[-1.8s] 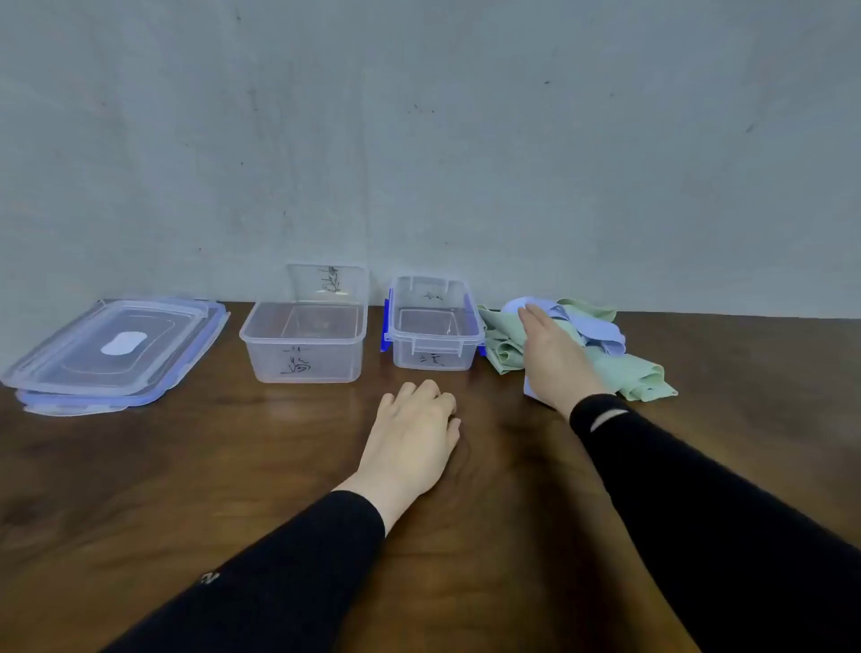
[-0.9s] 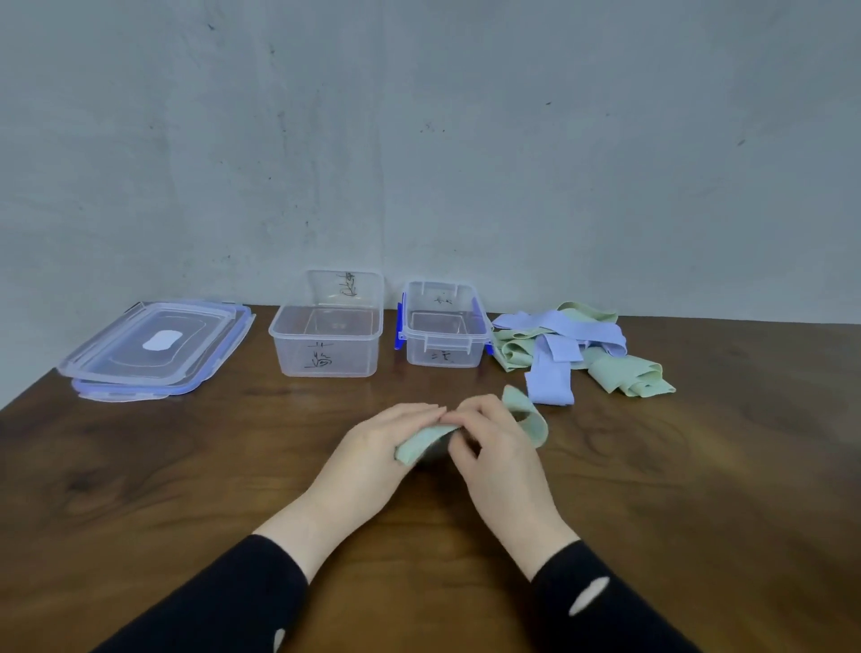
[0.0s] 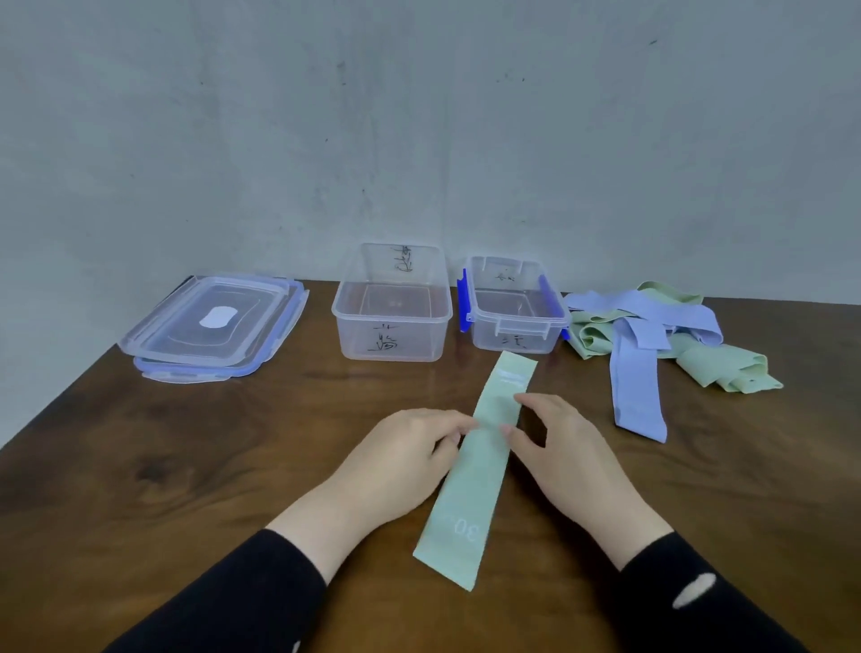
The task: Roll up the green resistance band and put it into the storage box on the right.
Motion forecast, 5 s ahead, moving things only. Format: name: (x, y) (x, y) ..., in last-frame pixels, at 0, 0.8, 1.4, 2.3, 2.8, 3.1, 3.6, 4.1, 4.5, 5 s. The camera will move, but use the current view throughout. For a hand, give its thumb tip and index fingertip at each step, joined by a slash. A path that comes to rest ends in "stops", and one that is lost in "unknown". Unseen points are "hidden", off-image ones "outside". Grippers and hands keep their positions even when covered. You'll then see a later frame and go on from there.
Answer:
green resistance band: (482, 460) (514, 478) (502, 472) (498, 470) (502, 471) (500, 469) (499, 466) (499, 461) (498, 458) (496, 454)
left hand: (456, 428)/(484, 414) (464, 412)/(470, 385) (482, 446)/(484, 445) (513, 574)/(510, 575) (521, 593)/(507, 581) (515, 577)/(504, 577) (507, 560)/(502, 563) (515, 570)/(508, 549) (510, 549)/(504, 544) (509, 546)/(501, 533)
right hand: (505, 423)/(516, 389) (504, 418)/(501, 388) (528, 517)/(536, 518) (539, 575)/(542, 581) (534, 591)/(533, 579) (533, 580)/(535, 585) (529, 561)/(523, 568) (526, 561)/(513, 548) (526, 563)/(523, 549) (522, 541)/(518, 534)

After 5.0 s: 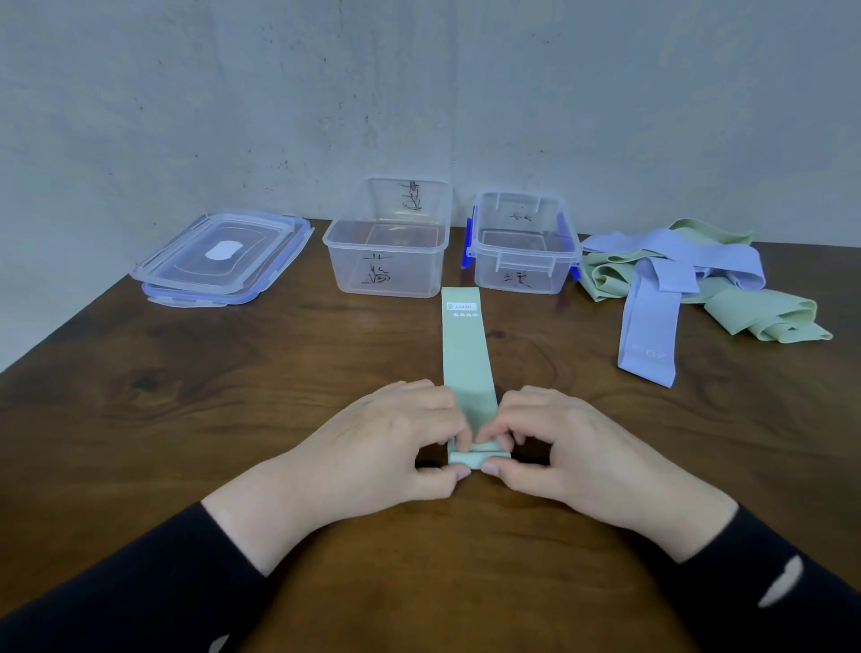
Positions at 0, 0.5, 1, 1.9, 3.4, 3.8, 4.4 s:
green resistance band: (468, 381) (468, 372) (470, 368) (466, 366) (464, 361) stops
left hand: (472, 470)/(466, 458) (475, 463)/(453, 439) (472, 458)/(454, 439) (472, 440)/(460, 434) (471, 431)/(468, 406) (465, 419)/(462, 410) (463, 413)/(459, 397)
right hand: (486, 467)/(483, 461) (482, 467)/(485, 453) (482, 454)/(487, 443) (480, 448)/(490, 433) (476, 429)/(479, 418) (473, 430)/(475, 410) (470, 413)/(466, 389)

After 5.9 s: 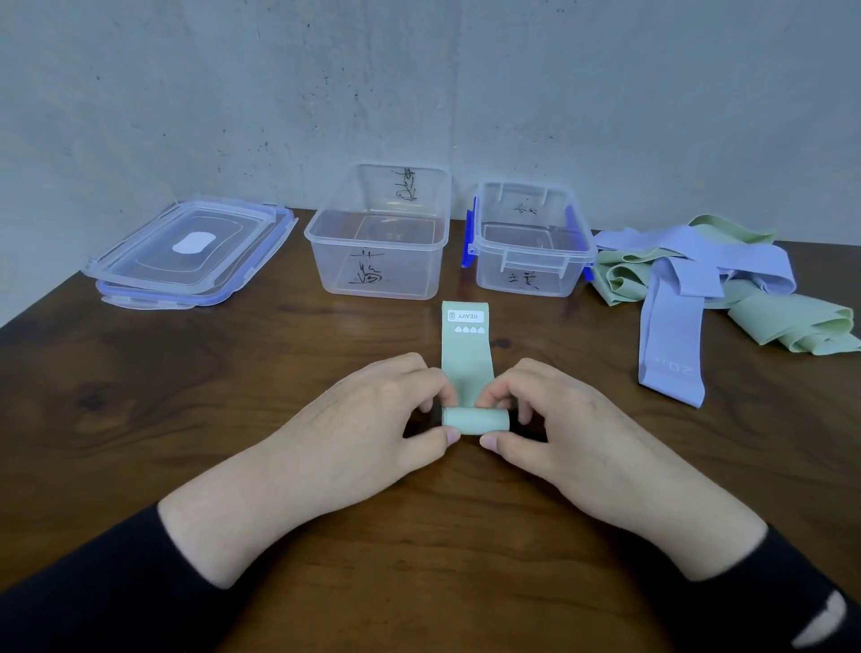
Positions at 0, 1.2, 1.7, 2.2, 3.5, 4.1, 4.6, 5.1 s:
green resistance band: (470, 376) (469, 379) (471, 381) (470, 383) (472, 391) (473, 395) (473, 401) (473, 402)

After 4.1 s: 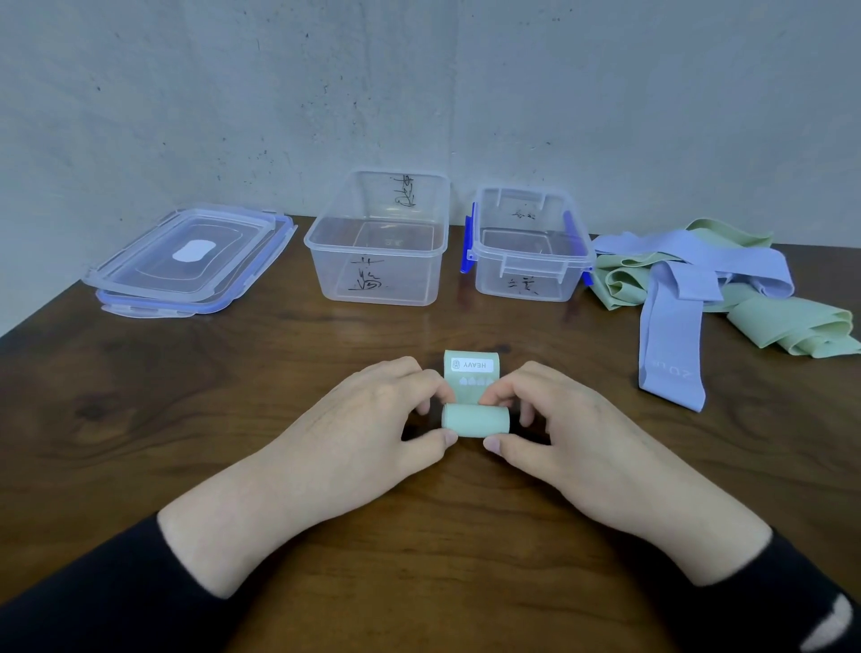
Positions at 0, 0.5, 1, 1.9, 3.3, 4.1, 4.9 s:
green resistance band: (474, 401) (474, 407) (473, 409) (473, 396) (469, 363) (480, 354) (541, 313)
left hand: (464, 434)/(464, 402) (463, 436)/(466, 403) (461, 433)/(462, 405) (468, 419)/(469, 385) (472, 380)/(466, 345) (479, 354)/(488, 317) (504, 289)/(506, 270)
right hand: (481, 439)/(477, 413) (484, 445)/(479, 411) (485, 433)/(481, 411) (479, 415)/(475, 389) (470, 377)/(467, 326) (475, 364)/(473, 338) (544, 311)/(531, 309)

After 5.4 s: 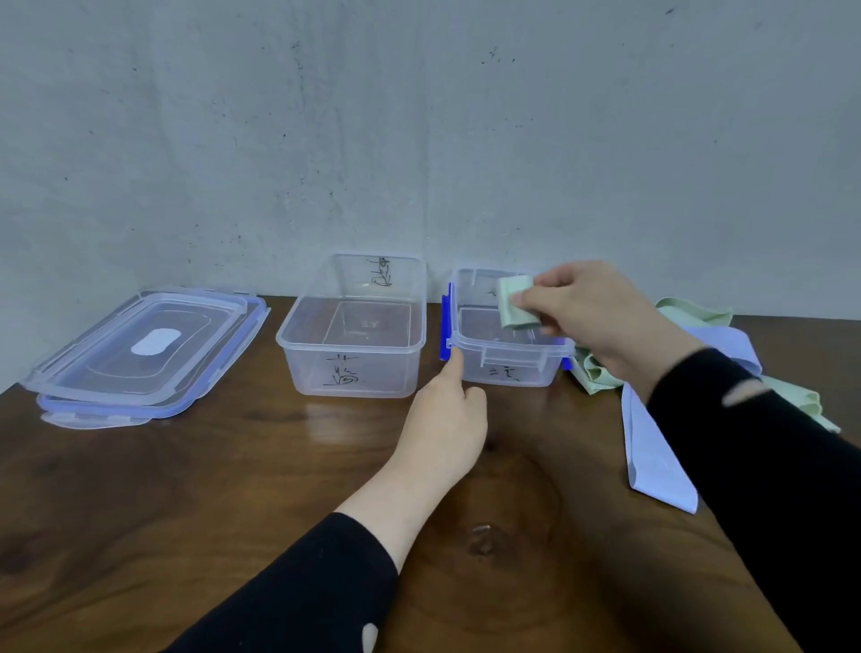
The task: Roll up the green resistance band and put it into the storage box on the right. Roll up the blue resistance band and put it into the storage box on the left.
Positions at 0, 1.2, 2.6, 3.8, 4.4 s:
green resistance band: (517, 302) (481, 364) stops
blue resistance band: (654, 438) (654, 438) (696, 441) (476, 560) (457, 533)
left hand: (469, 388)/(459, 333) (482, 390)/(457, 316) (574, 518)/(587, 447) (448, 497)/(461, 470) (431, 468)/(441, 429)
right hand: (515, 297)/(526, 302) (471, 340)/(502, 340) (611, 485)/(604, 501) (491, 503)/(490, 465) (458, 490)/(456, 431)

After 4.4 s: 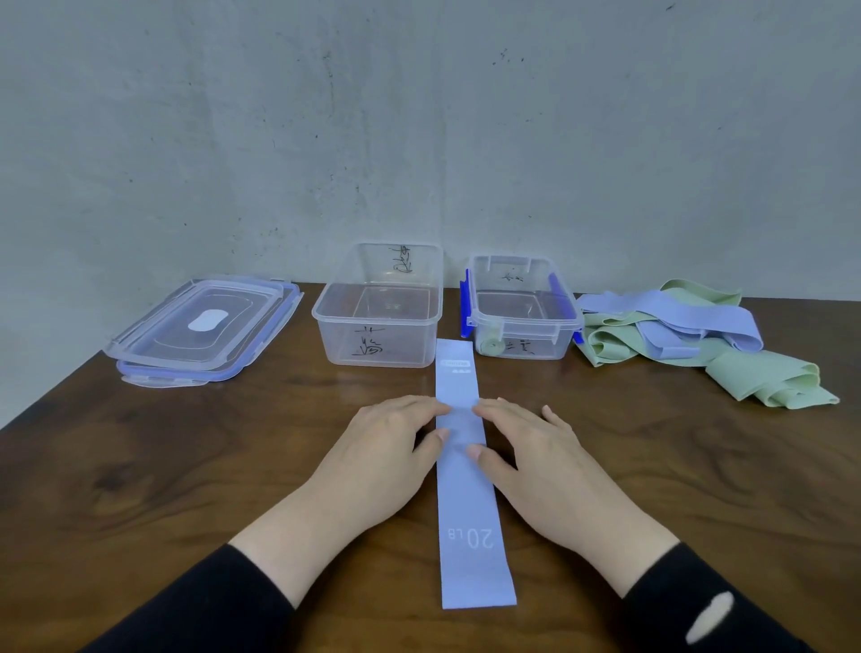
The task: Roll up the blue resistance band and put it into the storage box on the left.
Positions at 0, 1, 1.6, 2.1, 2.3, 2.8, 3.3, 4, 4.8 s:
blue resistance band: (465, 466) (462, 465) (460, 462) (459, 460) (458, 458) (459, 456) stops
left hand: (445, 421)/(454, 390) (471, 599)/(460, 590) (462, 577)/(457, 578) (466, 576)/(459, 574) (467, 562)/(457, 566) (462, 548)/(447, 557) (466, 559)/(452, 542) (467, 542)/(456, 521) (467, 546)/(455, 520)
right hand: (469, 439)/(468, 393) (482, 602)/(499, 601) (486, 583)/(487, 589) (477, 589)/(481, 592) (483, 578)/(487, 574) (480, 580)/(482, 576) (480, 563)/(482, 560) (479, 550)/(474, 542) (478, 546)/(476, 548)

